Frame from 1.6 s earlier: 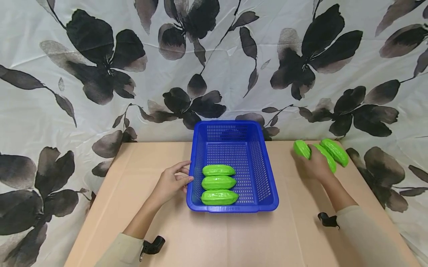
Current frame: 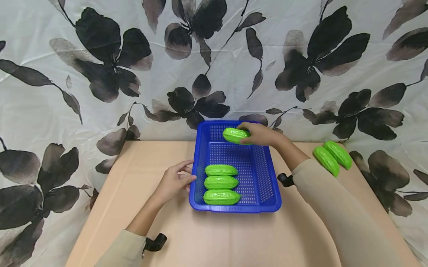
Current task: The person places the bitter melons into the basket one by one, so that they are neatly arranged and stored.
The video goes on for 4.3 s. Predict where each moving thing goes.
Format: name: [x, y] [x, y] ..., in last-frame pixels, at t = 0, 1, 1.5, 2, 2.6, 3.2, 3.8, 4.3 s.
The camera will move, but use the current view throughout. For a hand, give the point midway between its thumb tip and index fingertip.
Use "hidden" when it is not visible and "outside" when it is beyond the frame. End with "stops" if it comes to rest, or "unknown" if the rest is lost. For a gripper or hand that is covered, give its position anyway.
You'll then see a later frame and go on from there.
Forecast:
green bitter melon: [237, 136] [222, 153] [221, 157] [219, 159] [220, 158] [220, 161] stops
right hand: [237, 136] [220, 151] [219, 156] [217, 159] [220, 153] [236, 136] [272, 135] [308, 139]

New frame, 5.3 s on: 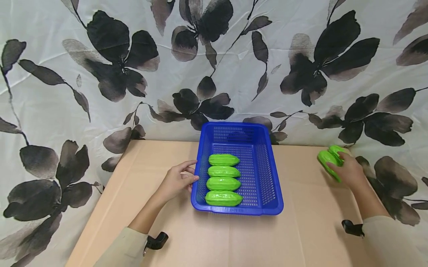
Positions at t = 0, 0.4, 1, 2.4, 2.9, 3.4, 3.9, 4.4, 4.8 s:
green bitter melon: [330, 164] [330, 163] [326, 163] [304, 134] [273, 123] [246, 127] [229, 137] [224, 143] [224, 146]
right hand: [335, 157] [335, 162] [331, 165] [305, 133] [275, 122] [248, 124] [232, 136] [227, 142] [226, 145]

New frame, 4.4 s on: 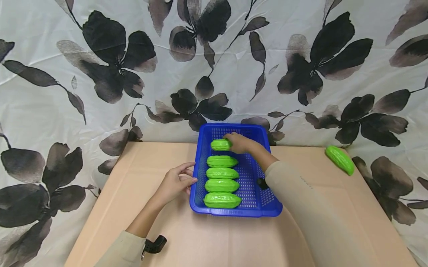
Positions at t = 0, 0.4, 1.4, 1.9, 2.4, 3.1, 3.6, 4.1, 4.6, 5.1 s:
green bitter melon: [340, 159] [340, 159] [340, 159] [340, 159] [340, 159] [340, 159] [340, 159] [340, 159] [340, 159] [337, 151]
right hand: [225, 144] [224, 147] [221, 148] [221, 148] [224, 141] [250, 128] [290, 133] [333, 134] [347, 146] [345, 152]

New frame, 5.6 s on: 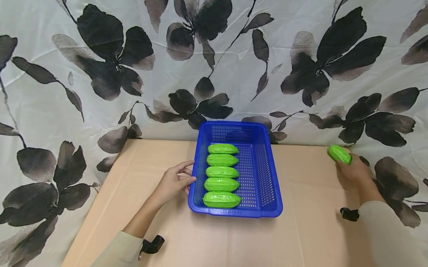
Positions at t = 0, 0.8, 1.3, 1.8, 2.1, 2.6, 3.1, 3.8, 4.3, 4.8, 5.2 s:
green bitter melon: [340, 155] [332, 152] [312, 144] [285, 131] [267, 126] [242, 131] [230, 134] [224, 139] [222, 140] stops
right hand: [347, 158] [336, 153] [314, 144] [290, 131] [271, 126] [246, 129] [235, 133] [228, 138] stops

